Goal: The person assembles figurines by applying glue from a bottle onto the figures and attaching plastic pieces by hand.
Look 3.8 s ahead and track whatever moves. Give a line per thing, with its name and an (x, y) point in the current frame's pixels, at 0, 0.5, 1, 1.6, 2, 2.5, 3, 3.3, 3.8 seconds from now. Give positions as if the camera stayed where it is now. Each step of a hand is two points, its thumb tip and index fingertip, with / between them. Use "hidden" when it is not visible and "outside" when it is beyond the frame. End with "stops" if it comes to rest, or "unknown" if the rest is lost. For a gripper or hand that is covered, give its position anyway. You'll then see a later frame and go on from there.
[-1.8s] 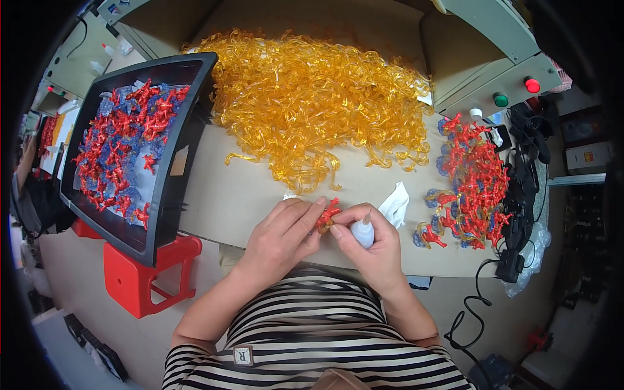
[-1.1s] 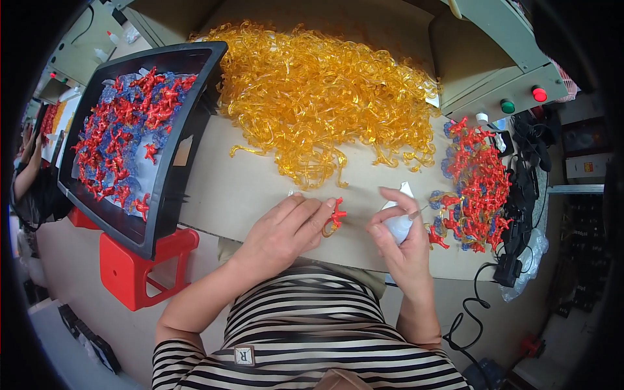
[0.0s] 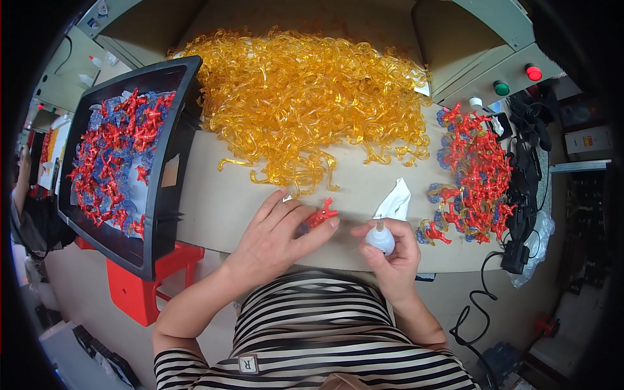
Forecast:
small white glue bottle: (379, 240) (385, 236) (395, 257) (375, 264) (374, 264) (373, 265) (400, 259) (414, 238) (379, 264)
red figurine with blue base and yellow ribbon: (320, 216) (323, 217) (327, 217) (329, 219) (329, 219) (329, 219) (329, 219) (344, 249) (335, 233)
left hand: (304, 237)/(335, 219) (306, 241)/(317, 229) (310, 244)/(322, 229) (312, 245)/(322, 232) unknown
right hand: (360, 253)/(373, 227) (373, 251)/(381, 227) (369, 272)/(404, 241) (350, 273)/(380, 250) unknown

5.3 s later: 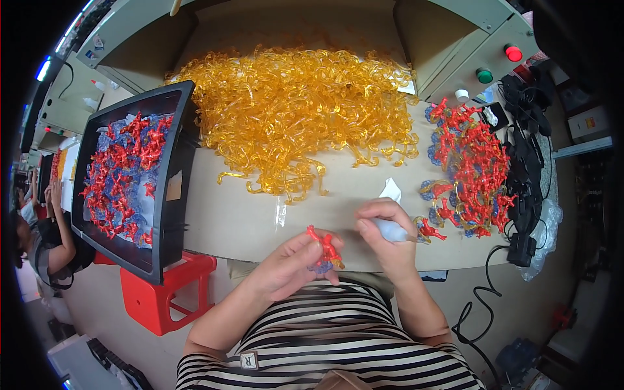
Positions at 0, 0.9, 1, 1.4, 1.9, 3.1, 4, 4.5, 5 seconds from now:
small white glue bottle: (390, 230) (378, 247) (380, 245) (373, 243) (375, 244) (377, 221) (377, 222) (365, 231) (384, 217)
red figurine with blue base and yellow ribbon: (327, 251) (313, 219) (314, 219) (317, 222) (322, 222) (320, 225) (314, 223) (223, 228) (79, 298)
left hand: (314, 245)/(339, 245) (307, 224)/(321, 208) (308, 226)/(319, 210) (312, 228)/(317, 213) (318, 228)/(324, 216) (319, 236)/(322, 218) (307, 230)/(314, 215) (207, 234)/(225, 213) (75, 301)/(56, 275)
right hand: (357, 228)/(362, 217) (348, 244)/(360, 226) (349, 239)/(358, 223) (342, 235)/(351, 220) (347, 231)/(355, 224) (347, 228)/(342, 219) (344, 227)/(338, 216) (331, 237)/(330, 218) (356, 213)/(356, 199)

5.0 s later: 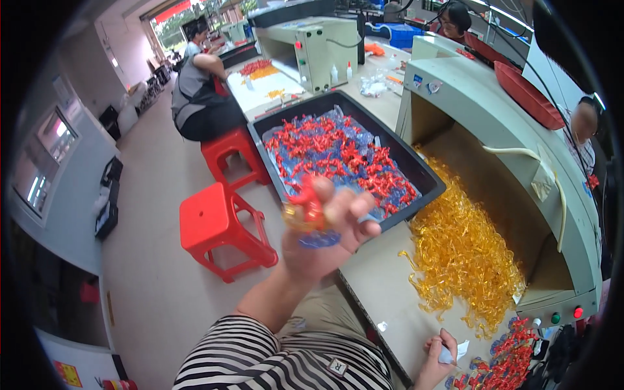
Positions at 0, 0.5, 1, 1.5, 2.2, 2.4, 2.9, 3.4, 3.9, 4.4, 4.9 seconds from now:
small white glue bottle: (446, 356) (447, 354) (440, 350) (444, 350) (444, 351) (445, 352) (438, 352) (428, 343) (447, 350) (448, 339) (447, 340)
red figurine with blue base and yellow ribbon: (310, 212) (241, 125) (235, 151) (224, 139) (238, 141) (263, 148) (371, 217) (413, 321) (422, 297) (424, 305) (423, 307)
left hand: (289, 202)/(321, 175) (240, 135)/(236, 121) (228, 163)/(231, 150) (211, 152)/(216, 139) (222, 152)/(230, 142) (242, 160)/(252, 145) (357, 222)/(369, 210) (413, 319)/(423, 308) (418, 302)/(421, 289) (417, 311)/(423, 298) (417, 316)/(423, 303)
right hand: (435, 341)/(442, 333) (438, 340)/(444, 333) (431, 339)/(437, 331) (435, 336)/(440, 329) (433, 339)/(439, 331) (433, 340)/(439, 333) (421, 342)/(429, 334) (417, 342)/(412, 323) (433, 328)/(448, 318) (434, 323)/(443, 320) (434, 325)/(442, 322)

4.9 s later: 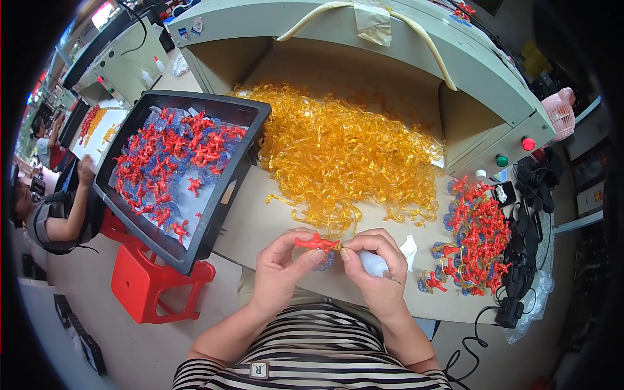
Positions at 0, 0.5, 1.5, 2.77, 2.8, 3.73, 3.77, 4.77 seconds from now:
small white glue bottle: (373, 263) (373, 261) (362, 261) (374, 266) (375, 264) (359, 247) (360, 247) (381, 261)
red figurine with blue base and yellow ribbon: (319, 246) (319, 243) (337, 228) (304, 230) (306, 231) (316, 262) (317, 261) (304, 263)
left hand: (319, 258)/(316, 241) (319, 256)/(315, 239) (328, 254)/(316, 218) (281, 236)/(316, 234) (283, 238)/(318, 236) (309, 269)/(324, 254) (316, 271)/(327, 254) (293, 264)/(301, 253)
right hand: (346, 256)/(351, 249) (346, 254)/(350, 245) (335, 254)/(351, 230) (357, 281)/(371, 253) (356, 277)/(370, 252) (338, 269)/(347, 248) (341, 268)/(349, 247) (394, 270)/(386, 250)

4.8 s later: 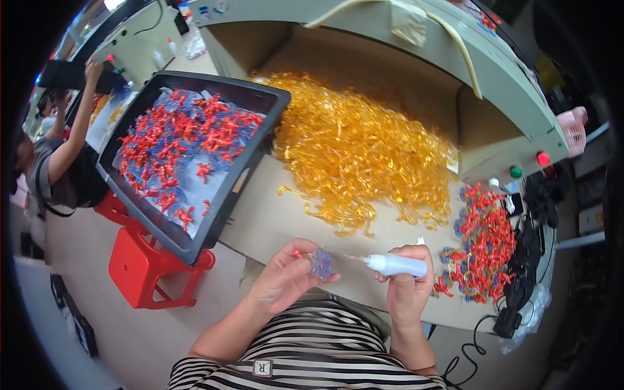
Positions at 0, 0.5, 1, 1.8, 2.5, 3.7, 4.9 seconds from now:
small white glue bottle: (397, 265) (394, 286) (386, 286) (385, 285) (396, 267) (371, 272) (428, 305)
red figurine with blue base and yellow ribbon: (317, 261) (330, 268) (331, 269) (331, 269) (332, 267) (347, 282) (451, 254)
left hand: (306, 262)/(314, 251) (321, 273)/(325, 261) (324, 274)/(326, 263) (325, 274)/(329, 261) (322, 269)/(330, 259) (330, 281)/(331, 274) (407, 282)/(435, 251)
right hand: (411, 276)/(401, 254) (382, 300)/(399, 275) (374, 302)/(391, 279) (366, 298)/(388, 275) (390, 271)/(402, 259) (349, 281)/(346, 274) (413, 296)/(422, 286)

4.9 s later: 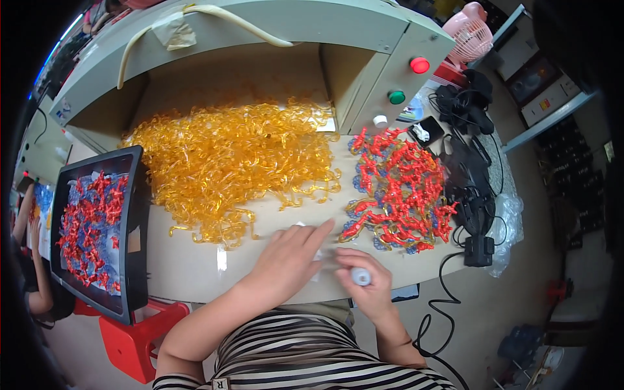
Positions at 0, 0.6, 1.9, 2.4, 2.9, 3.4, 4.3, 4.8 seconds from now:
small white glue bottle: (361, 277) (326, 266) (294, 208) (274, 227) (279, 252) (279, 288) (288, 263) (279, 261)
red figurine with blue base: (115, 242) (115, 242) (99, 251) (216, 266) (194, 285) (203, 282) (230, 273) (240, 278)
translucent yellow plastic ribbon piece: hidden hidden hidden (250, 246) (232, 262) (242, 289) (262, 259) (254, 254)
left hand: (321, 265)/(332, 222) (238, 255)/(230, 243) (101, 260)/(103, 236) (231, 281)/(219, 255) (220, 271)/(207, 261) (225, 278)/(226, 262) (232, 290)/(230, 267) (236, 291)/(237, 269)
right hand: (339, 275)/(344, 261) (310, 261)/(311, 251) (272, 213)/(278, 210) (258, 237)/(260, 229) (255, 263)/(256, 254) (260, 287)/(241, 280) (264, 272)/(256, 256) (256, 271)/(250, 251)

